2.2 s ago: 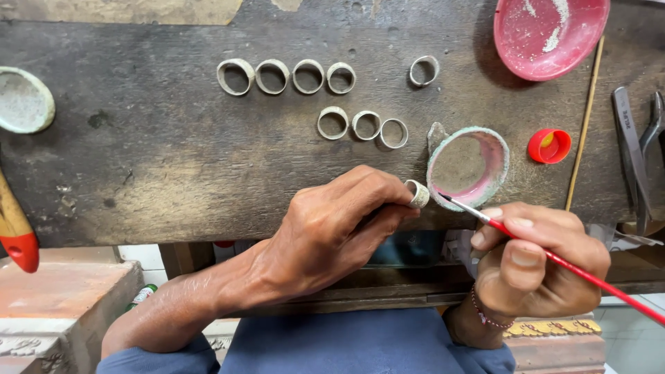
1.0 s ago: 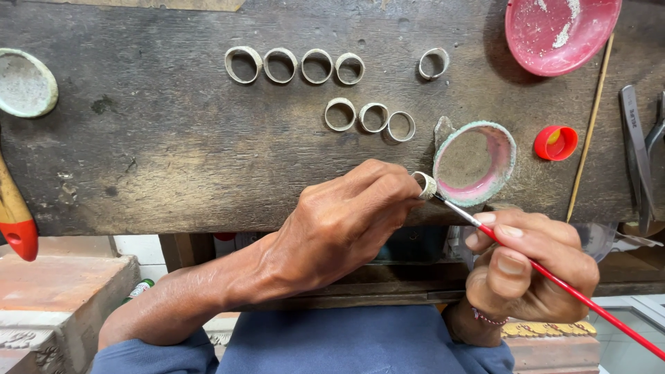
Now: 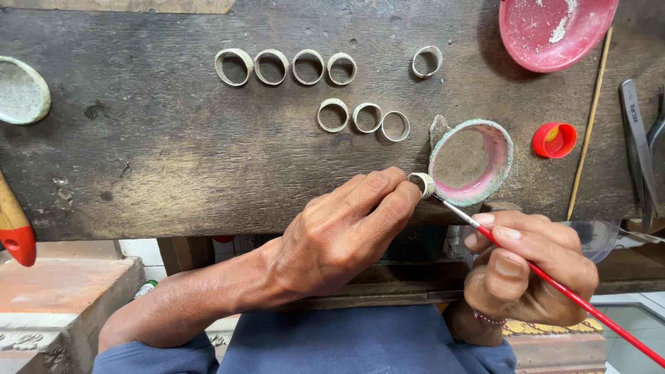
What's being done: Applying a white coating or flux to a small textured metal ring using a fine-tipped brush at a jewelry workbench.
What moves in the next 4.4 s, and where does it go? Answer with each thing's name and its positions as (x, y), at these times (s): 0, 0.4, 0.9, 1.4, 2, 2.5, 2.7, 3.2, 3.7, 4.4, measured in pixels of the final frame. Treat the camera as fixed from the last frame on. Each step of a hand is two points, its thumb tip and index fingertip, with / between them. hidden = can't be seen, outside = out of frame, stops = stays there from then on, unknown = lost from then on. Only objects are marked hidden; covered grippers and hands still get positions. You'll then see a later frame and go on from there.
left hand: (401, 203)/(418, 194) (403, 206)/(418, 196) (406, 208)/(420, 194) (411, 206)/(418, 195) (408, 207)/(419, 193) (410, 207)/(421, 192) (411, 208)/(421, 191) (417, 205)/(421, 198) stops
right hand: (512, 255)/(511, 240) (519, 258)/(520, 244) (511, 259)/(509, 244) (512, 260)/(513, 243) (511, 261)/(510, 242) (512, 261)/(507, 239) (536, 271)/(525, 246) (520, 262)/(516, 249) (512, 260)/(513, 249) (515, 254)/(509, 248)

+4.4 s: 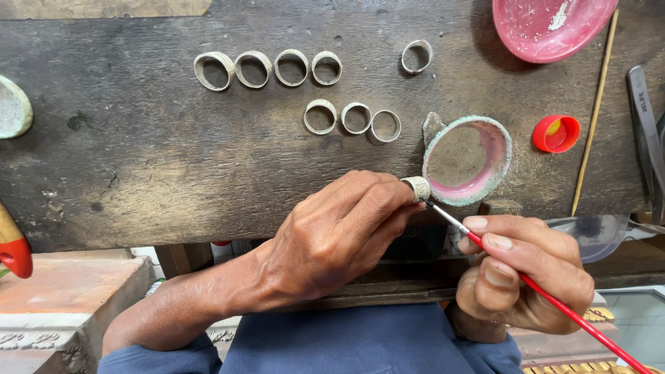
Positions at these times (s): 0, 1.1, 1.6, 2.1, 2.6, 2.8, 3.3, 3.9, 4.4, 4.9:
fine-tipped red brush: (532, 285) (558, 243) (549, 248) (546, 246) (551, 279) (542, 286) (538, 282) (535, 280) stops
left hand: (410, 209)/(411, 202) (405, 207)/(400, 194) (402, 202)/(401, 190) (399, 202)/(401, 190) (396, 205)/(398, 190) (394, 206)/(398, 193) (393, 204)/(400, 194) (394, 205)/(401, 192) stops
right hand: (511, 258)/(506, 250) (525, 218)/(525, 205) (508, 216)/(504, 205) (507, 216)/(502, 206) (515, 251)/(519, 246) (507, 254)/(510, 251) (503, 249)/(503, 247) stops

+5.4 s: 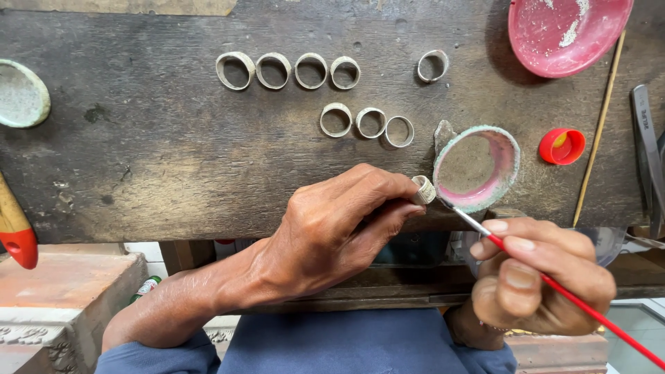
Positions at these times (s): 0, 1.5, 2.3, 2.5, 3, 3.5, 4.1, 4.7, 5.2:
fine-tipped red brush: (551, 283) (555, 260) (551, 281) (547, 276) (547, 274) (558, 280) (546, 292) (551, 288) (547, 293)
left hand: (414, 209)/(412, 196) (411, 207)/(410, 191) (409, 207)/(412, 193) (409, 206)/(411, 192) (411, 206)/(413, 191) (412, 209)/(414, 196) (412, 213)/(416, 208) (416, 211)/(417, 207) (422, 220)/(415, 208)
right hand: (525, 257)/(528, 250) (534, 245)/(531, 232) (516, 253)/(517, 246) (513, 249)/(513, 242) (516, 248)/(514, 242) (531, 254)/(528, 248) (519, 261)/(512, 254) (527, 261)/(520, 253) (521, 266)/(516, 255)

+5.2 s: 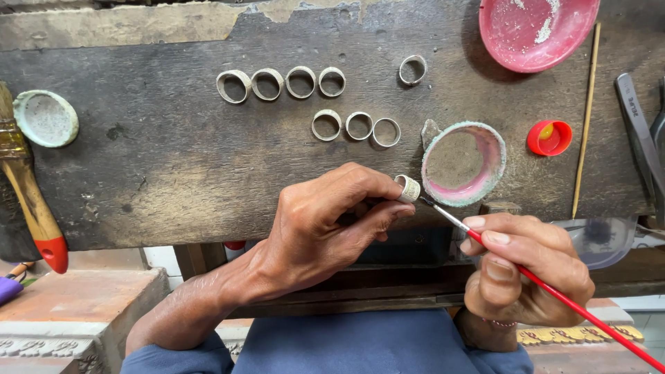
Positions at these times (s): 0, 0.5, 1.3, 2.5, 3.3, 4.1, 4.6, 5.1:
textured whitish metal ring: (408, 189) (408, 187) (406, 187) (408, 187) (427, 217) (440, 210) (441, 212) (449, 228)
fine-tipped red brush: (533, 278) (532, 277) (524, 274) (534, 279) (480, 261) (486, 246) (491, 247) (504, 256)
left hand: (406, 212)/(398, 201) (398, 203)/(396, 198) (395, 201)/(397, 201) (393, 201)/(398, 201) (419, 248)/(417, 226) (414, 250)/(424, 217) (418, 253)/(432, 222) (419, 246)/(420, 212)
right hand: (506, 253)/(503, 244) (507, 250)/(506, 245) (501, 245)/(496, 244) (509, 261)/(513, 252) (451, 247)/(452, 232) (434, 227)/(463, 214) (443, 231)/(465, 216) (462, 251)/(472, 229)

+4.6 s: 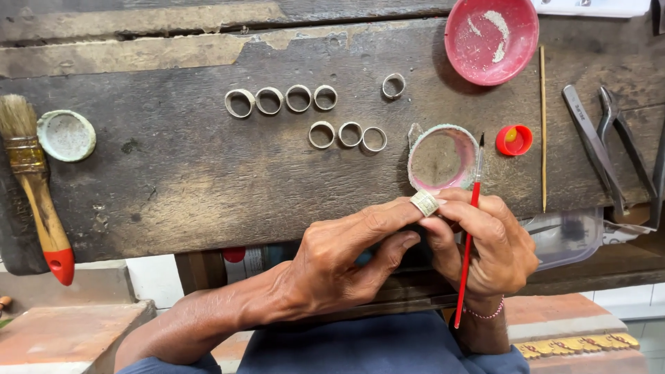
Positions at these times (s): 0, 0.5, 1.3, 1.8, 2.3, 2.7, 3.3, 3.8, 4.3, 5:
textured whitish metal ring: (425, 203) (433, 217) (434, 234) (434, 235) (432, 231) (429, 229) (431, 237) (431, 235) (428, 233) (426, 228)
fine-tipped red brush: (470, 231) (482, 237) (484, 240) (484, 239) (482, 237) (478, 234) (479, 234) (478, 231) (474, 231) (470, 230)
left hand: (407, 239)/(417, 209) (407, 233)/(406, 204) (421, 250)/(432, 227) (424, 247)/(432, 227) (425, 245)/(429, 225) (415, 236)/(420, 220) (419, 243)/(422, 225) (417, 240)/(421, 221) stops
right hand: (428, 220)/(446, 206) (445, 235)/(453, 218) (448, 245)/(460, 226) (449, 247)/(459, 226) (449, 241)/(455, 222) (442, 239)/(448, 216) (450, 246)/(452, 223) (446, 242)/(452, 222) (444, 242)/(445, 219) (441, 238)/(439, 213)

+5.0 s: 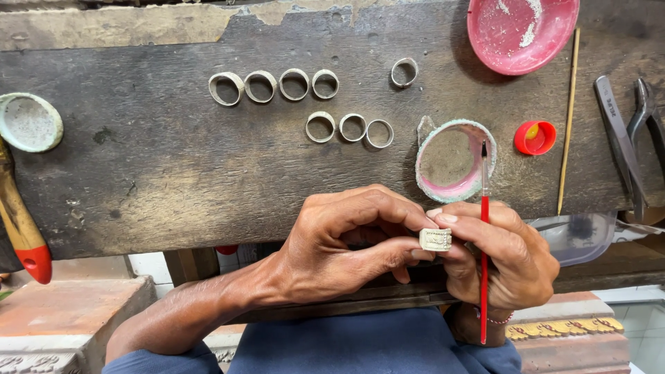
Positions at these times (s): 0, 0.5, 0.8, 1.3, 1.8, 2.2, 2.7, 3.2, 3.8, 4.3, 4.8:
textured whitish metal ring: (435, 240) (425, 227) (425, 230) (425, 223) (422, 220) (420, 221) (419, 223) (414, 217) (400, 210) (386, 213) (379, 214)
fine-tipped red brush: (484, 243) (480, 239) (478, 237) (470, 236) (467, 233) (466, 231) (463, 234) (463, 239) (472, 260) (475, 268) (480, 268)
left hand: (423, 253)/(432, 230) (415, 238)/(423, 224) (415, 243)/(421, 228) (419, 238)/(427, 221) (413, 229)/(424, 213) (413, 227)/(422, 210) (407, 229)/(417, 213) (406, 224)/(412, 207) (394, 218)/(398, 199) (379, 221)/(383, 201) (375, 221)/(376, 201)
right hand: (451, 252)/(449, 221) (442, 240)/(447, 218) (444, 240)/(444, 212) (441, 235)/(436, 214) (440, 232)/(436, 210) (437, 231)/(433, 211) (433, 233)/(431, 212) (429, 232)/(433, 216) (438, 241)/(445, 227) (442, 242)/(444, 226) (450, 241)/(453, 227)

